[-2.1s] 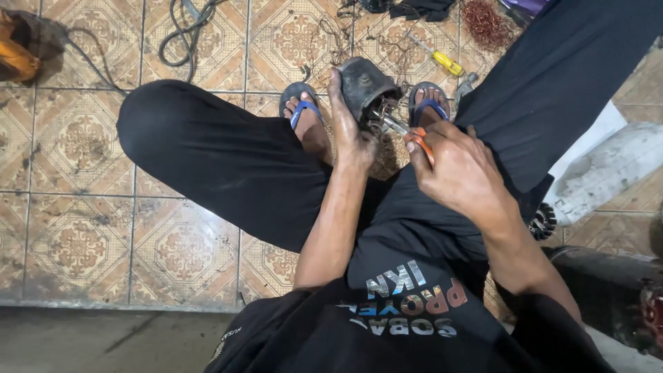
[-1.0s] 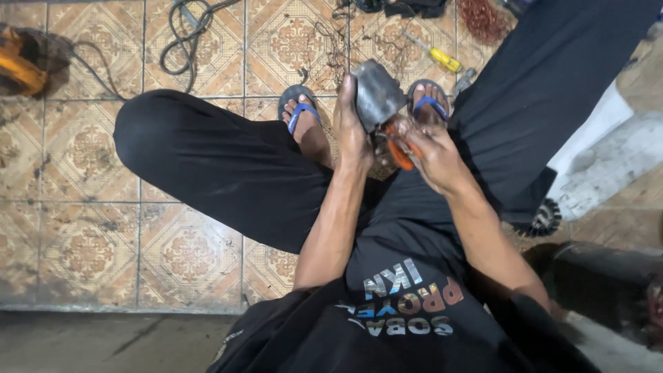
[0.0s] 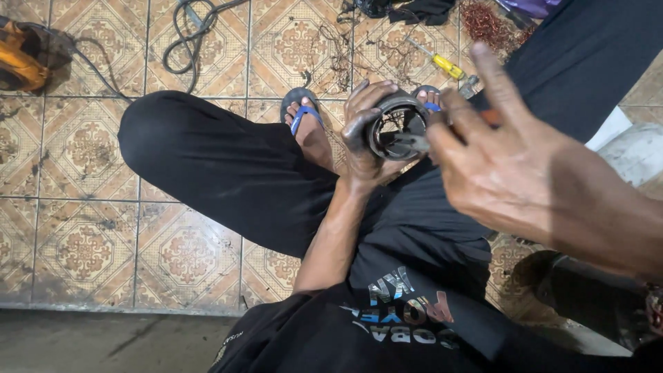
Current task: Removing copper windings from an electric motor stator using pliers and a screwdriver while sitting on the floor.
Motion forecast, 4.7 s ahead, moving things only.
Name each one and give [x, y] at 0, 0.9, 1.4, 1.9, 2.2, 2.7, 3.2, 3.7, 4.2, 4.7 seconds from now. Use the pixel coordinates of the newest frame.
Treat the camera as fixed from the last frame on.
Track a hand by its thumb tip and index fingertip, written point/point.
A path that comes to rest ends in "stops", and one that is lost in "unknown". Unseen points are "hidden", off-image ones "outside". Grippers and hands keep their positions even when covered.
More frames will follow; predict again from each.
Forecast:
dark cylindrical motor stator: [400, 128] [409, 125] [398, 124] [409, 130] [412, 134] [412, 131] [414, 129] [347, 102] [351, 109] [354, 111]
orange-handled needle-nose pliers: [456, 130] [481, 144] [492, 134] [453, 130] [475, 133] [465, 132] [479, 125] [490, 118] [404, 180] [412, 167]
strand of copper winding wire: [395, 126] [407, 121] [402, 122] [403, 130] [417, 125] [408, 126] [418, 127] [387, 141] [362, 152] [364, 158]
left hand: [429, 153]/[376, 115] [438, 153]/[392, 119] [439, 136]/[386, 119] [435, 152]/[383, 119] [441, 154]/[409, 113] [442, 148]/[393, 105] [431, 160]/[407, 110] [317, 96]/[321, 77] [311, 93]/[346, 91] [317, 89]/[355, 86]
right hand: [482, 157]/[466, 149] [495, 165]/[528, 152] [488, 171]/[498, 114] [461, 146]/[496, 145] [487, 160]/[494, 140] [467, 161]/[507, 145] [438, 160]/[468, 168] [521, 134]/[492, 126] [420, 180]/[411, 184] [428, 167]/[436, 193]

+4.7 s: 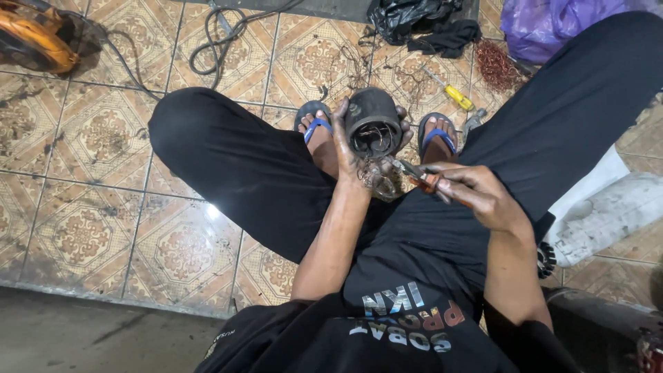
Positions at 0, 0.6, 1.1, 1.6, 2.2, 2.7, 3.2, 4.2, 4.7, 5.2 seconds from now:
dark cylindrical motor stator: [373, 123] [380, 122] [361, 117] [371, 116] [377, 118] [391, 113] [398, 118] [387, 121] [406, 129] [383, 123]
orange-handled needle-nose pliers: [425, 180] [422, 178] [461, 247] [409, 192] [413, 179] [416, 181] [409, 192] [407, 184] [414, 172] [428, 177]
strand of copper winding wire: [377, 169] [378, 168] [415, 211] [385, 219] [406, 228] [431, 219] [434, 211] [387, 219] [441, 205] [409, 155]
left hand: [341, 98]/[376, 100] [346, 95]/[387, 98] [341, 96]/[372, 95] [342, 95]/[383, 100] [343, 94]/[363, 94] [367, 88]/[382, 94] [374, 90]/[388, 95] [363, 93]/[381, 100] [388, 91]/[407, 100] [367, 98]/[390, 108]
right hand: [440, 181]/[445, 207] [436, 178]/[419, 189] [472, 255]/[447, 258] [429, 187]/[420, 197] [426, 172]/[418, 182] [428, 184]/[415, 187] [416, 190]/[415, 230] [418, 179]/[419, 211] [427, 168]/[423, 196] [424, 192]/[430, 197]

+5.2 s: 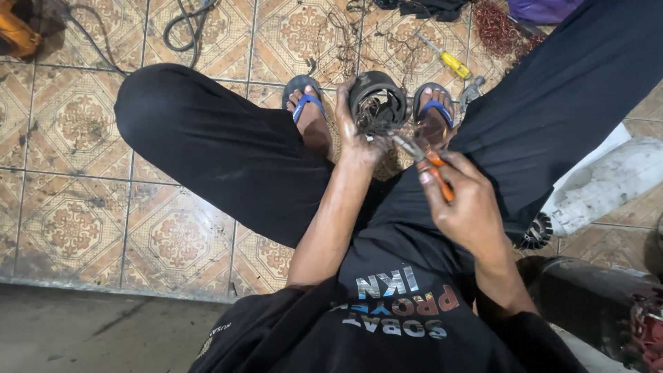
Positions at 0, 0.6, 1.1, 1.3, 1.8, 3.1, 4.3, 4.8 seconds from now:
dark cylindrical motor stator: [377, 102] [388, 101] [386, 104] [390, 104] [396, 96] [407, 119] [408, 119] [406, 126]
orange-handled needle-nose pliers: [427, 160] [414, 140] [417, 147] [414, 147] [417, 137] [448, 143] [469, 153] [471, 169]
strand of copper winding wire: [406, 137] [472, 132] [464, 141] [465, 139] [472, 139] hidden [408, 113] [410, 125]
left hand: [359, 74]/[385, 85] [357, 71]/[378, 78] [361, 76]/[372, 82] [365, 75]/[372, 83] [381, 77]/[377, 72] [425, 135]/[388, 118] [435, 144]/[393, 113] [438, 149]/[401, 123]
right hand: [422, 176]/[429, 181] [405, 143]/[413, 158] [409, 158]/[425, 174] [408, 151]/[420, 173] [425, 127]/[423, 148] [441, 143]/[519, 160] [497, 148]/[462, 173] [496, 174]/[472, 192]

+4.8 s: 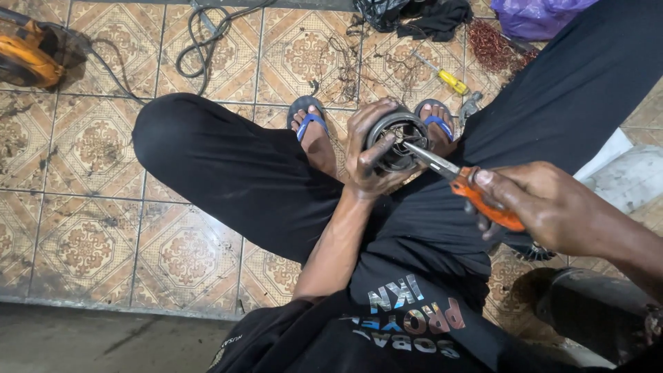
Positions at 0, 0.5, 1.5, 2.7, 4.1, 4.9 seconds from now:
dark cylindrical motor stator: [397, 140] [350, 119] [363, 124] [348, 118] [363, 118] [371, 118]
orange-handled needle-nose pliers: [463, 179] [490, 183] [403, 175] [440, 182] [401, 150] [393, 153]
strand of copper winding wire: [401, 139] [396, 156] [388, 183] [418, 219] [489, 165] [471, 201]
left hand: [429, 161]/[391, 138] [319, 122]/[334, 96] [335, 98]/[387, 99] [317, 95]/[341, 101] [335, 93]/[356, 97] [340, 93]/[361, 96]
right hand: [487, 183]/[466, 202] [505, 189]/[480, 193] [427, 172]/[421, 190] [447, 198]/[437, 205] [409, 156]/[407, 181] [401, 161]/[400, 173]

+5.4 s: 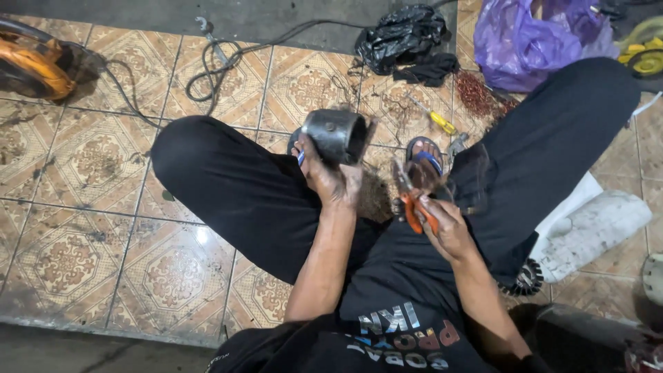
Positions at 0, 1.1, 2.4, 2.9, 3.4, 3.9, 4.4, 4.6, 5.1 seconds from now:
dark cylindrical motor stator: [335, 136] [397, 140] [377, 142] [374, 141] [373, 142] [369, 143] [368, 141] [371, 142] [376, 143]
orange-handled needle-nose pliers: [410, 197] [459, 124] [398, 169] [395, 177] [396, 178] [396, 183] [400, 178] [399, 180] [396, 184]
strand of copper winding wire: [466, 186] hidden [367, 89] stops
left hand: [310, 117]/[318, 114] [392, 150]/[375, 128] [367, 126]/[372, 136] [363, 119]/[375, 129] [361, 122]/[368, 130] [360, 125]/[362, 129] [364, 127]/[359, 129] [371, 122]/[361, 123] [380, 128]/[366, 128]
right hand: [415, 209]/[416, 214] [470, 135]/[460, 148] [412, 160]/[411, 179] [398, 184]/[396, 200] [387, 190]/[396, 187] [410, 179]/[407, 198] [406, 172]/[407, 196] [395, 183]/[402, 192] [386, 201]/[400, 202]

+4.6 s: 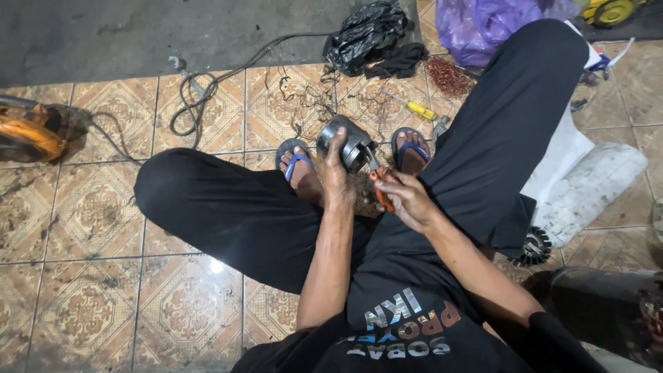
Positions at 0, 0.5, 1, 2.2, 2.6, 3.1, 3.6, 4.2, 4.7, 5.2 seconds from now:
dark cylindrical motor stator: [345, 143] [350, 143] [350, 145] [351, 145] [344, 142] [337, 148] [340, 146] [344, 143] [332, 147] [334, 148]
orange-handled needle-nose pliers: [377, 175] [377, 179] [376, 180] [380, 180] [375, 179] [373, 180] [378, 179] [378, 181] [389, 190] [389, 190]
left hand: [340, 125]/[333, 127] [349, 129]/[338, 131] [350, 126]/[336, 129] [355, 127]/[340, 128] [337, 124]/[334, 129] [320, 130]/[326, 137] stops
right hand: [373, 178]/[382, 186] [371, 198]/[384, 195] [369, 199]/[375, 196] [369, 195]/[386, 194] [373, 186]/[377, 180] [377, 190]/[377, 178] [380, 192]/[381, 177] [373, 195]/[376, 180] [381, 212]/[379, 192] [380, 209]/[379, 186]

